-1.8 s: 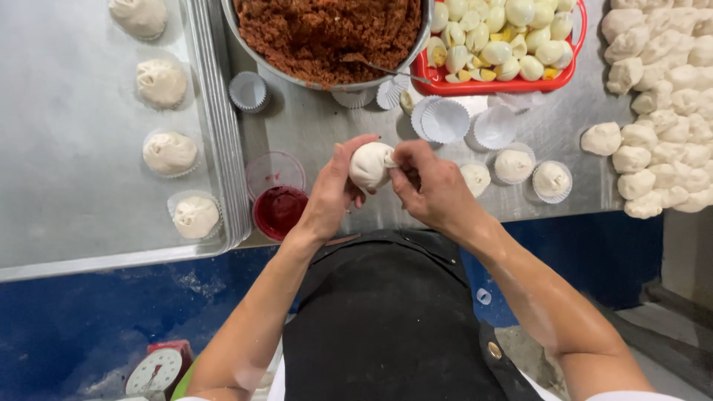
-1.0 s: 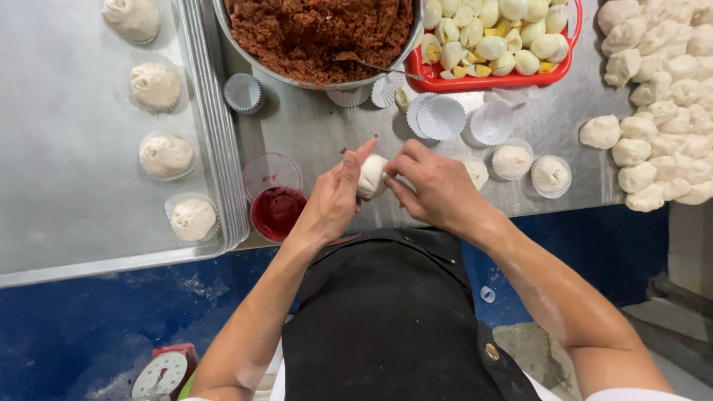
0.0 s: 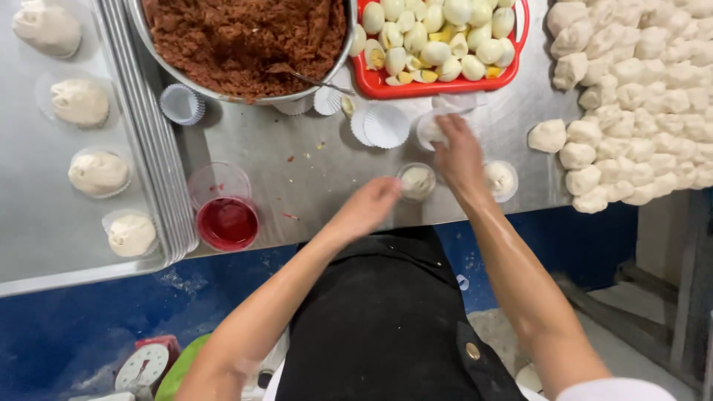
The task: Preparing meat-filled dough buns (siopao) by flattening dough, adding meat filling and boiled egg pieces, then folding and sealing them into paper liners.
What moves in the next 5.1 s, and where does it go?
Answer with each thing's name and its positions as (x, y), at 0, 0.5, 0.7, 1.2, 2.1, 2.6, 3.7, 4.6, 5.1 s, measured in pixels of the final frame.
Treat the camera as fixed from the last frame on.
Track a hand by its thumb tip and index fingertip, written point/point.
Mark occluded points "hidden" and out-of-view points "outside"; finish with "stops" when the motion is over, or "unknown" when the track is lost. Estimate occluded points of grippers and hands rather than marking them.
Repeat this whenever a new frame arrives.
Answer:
pleated white bun: (435, 129) (437, 135) (407, 143) (17, 151) outside stops
white bun in paper liner: (417, 180) (404, 177) (329, 187) (6, 220) (8, 234) stops
white bun in paper liner: (455, 171) (455, 171) (455, 171) (455, 171) (455, 171) (464, 160) (5, 103) outside outside
white bun in paper liner: (499, 179) (499, 179) (499, 179) (499, 179) (516, 172) (497, 178) outside stops
white paper liner: (432, 131) (433, 141) (404, 149) (60, 146) (13, 175) stops
piece of white dough: (547, 136) (547, 136) (547, 136) (547, 136) (547, 136) (547, 136) (547, 136) (515, 137) (263, 195)
left hand: (399, 188)/(400, 184) (419, 188)/(413, 190) (336, 173)/(351, 189) (86, 222)/(85, 208) (356, 211)/(365, 187) (472, 174)/(459, 174) (24, 117)/(18, 94) (347, 202)/(375, 198) (217, 132)/(282, 103)
right hand: (434, 145)/(436, 119) (446, 138)/(438, 119) (420, 154)/(412, 126) (20, 176)/outside (509, 175)/(535, 151) (490, 176)/(505, 159) (46, 56)/outside (515, 129)/(534, 127) (253, 196)/(269, 132)

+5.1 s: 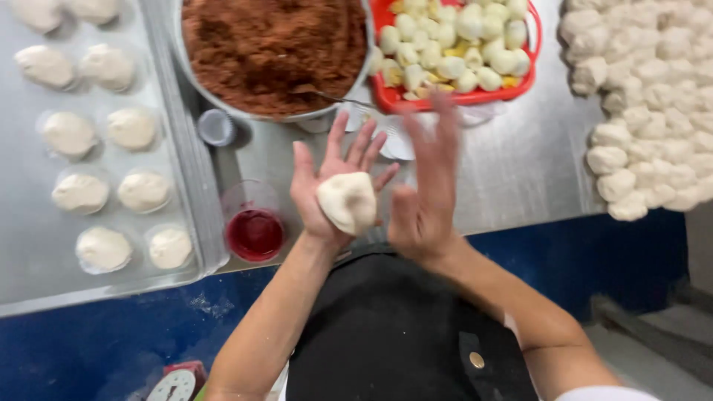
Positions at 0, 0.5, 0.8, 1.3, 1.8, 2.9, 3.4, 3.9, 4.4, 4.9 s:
piece of white dough: (348, 202) (282, 202) (264, 215) (263, 190) (255, 136) (259, 132) (255, 103) (251, 109) (253, 126) (352, 249)
metal spoon: (334, 98) (334, 98) (334, 98) (309, 89) (293, 58) (281, 90) (245, 90) (254, 79) (309, 93) (320, 103)
left hand: (299, 145)/(354, 117) (248, 131)/(302, 92) (146, 140)/(223, 108) (246, 177)/(267, 171) (243, 129)/(251, 119) (241, 125)/(254, 111) (251, 97)/(248, 79) (230, 103)/(242, 86) (236, 116)/(250, 104) (333, 239)/(346, 211)
right hand: (347, 201)/(361, 140) (271, 179)/(277, 81) (280, 218)/(291, 200) (326, 101)/(335, 94) (320, 74)/(315, 72) (314, 106)/(308, 100) (297, 123)/(281, 99) (307, 112)/(299, 92) (334, 103)/(328, 104) (439, 109)/(438, 109)

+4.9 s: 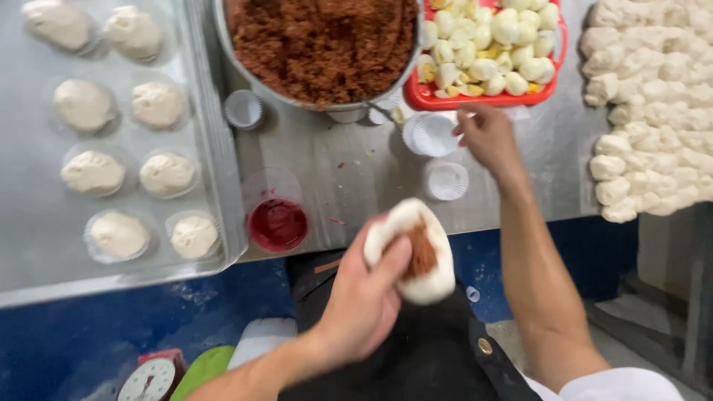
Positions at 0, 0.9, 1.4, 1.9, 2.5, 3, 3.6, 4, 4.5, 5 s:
piece of white dough: (411, 251) (301, 168) (321, 175) (322, 177) (284, 149) (263, 123) (268, 104) (271, 109) (274, 111) (284, 113)
metal spoon: (377, 108) (377, 108) (377, 108) (377, 108) (345, 92) (286, 88) (285, 106) (301, 82) (301, 101) (349, 82)
stack of white paper liners: (431, 134) (446, 130) (466, 118) stops
boiled egg piece: hidden hidden (438, 67) (392, 151) (370, 164) stops
left hand: (398, 242)/(404, 214) (291, 163)/(290, 149) (292, 169)/(308, 157) (298, 165)/(317, 156) (269, 143)/(274, 131) (248, 114)/(249, 105) (233, 97)/(258, 82) (268, 101)/(260, 83) (267, 104)/(263, 90) (284, 112)/(277, 95)
right hand: (463, 110)/(459, 110) (442, 101)/(438, 109) (422, 70)/(442, 58) (385, 159)/(395, 138) (350, 96)/(357, 92) (318, 91)/(304, 84) (319, 128)/(302, 111) (332, 114)/(320, 94) (334, 127)/(319, 106) (350, 78)/(346, 75)

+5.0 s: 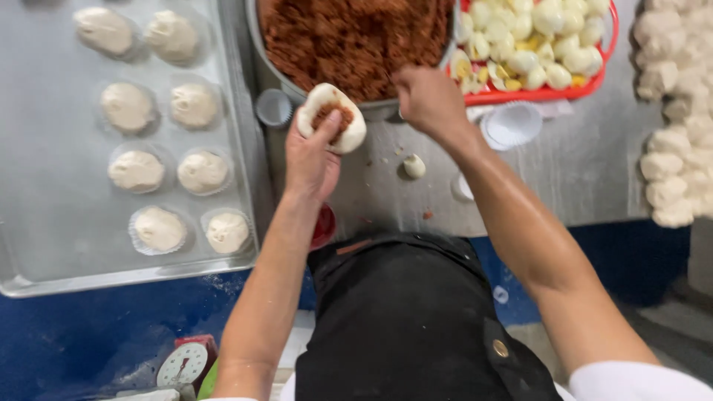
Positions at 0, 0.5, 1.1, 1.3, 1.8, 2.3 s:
piece of white dough: (332, 118) (364, 171) (377, 182) stops
metal spoon: (398, 87) (424, 93) stops
boiled egg piece: (413, 166) (425, 164) (432, 169) (437, 168) (441, 174) (442, 182)
left hand: (333, 117)/(326, 99) (362, 163)/(360, 151) (379, 175)/(376, 163) (381, 177)/(377, 165) (382, 178)/(380, 167) (384, 179)/(382, 168)
right hand: (400, 84)/(395, 79) (417, 176)/(426, 146) (427, 179)/(432, 157) (431, 178)/(437, 156) (430, 180)/(439, 162) (447, 177)/(439, 170)

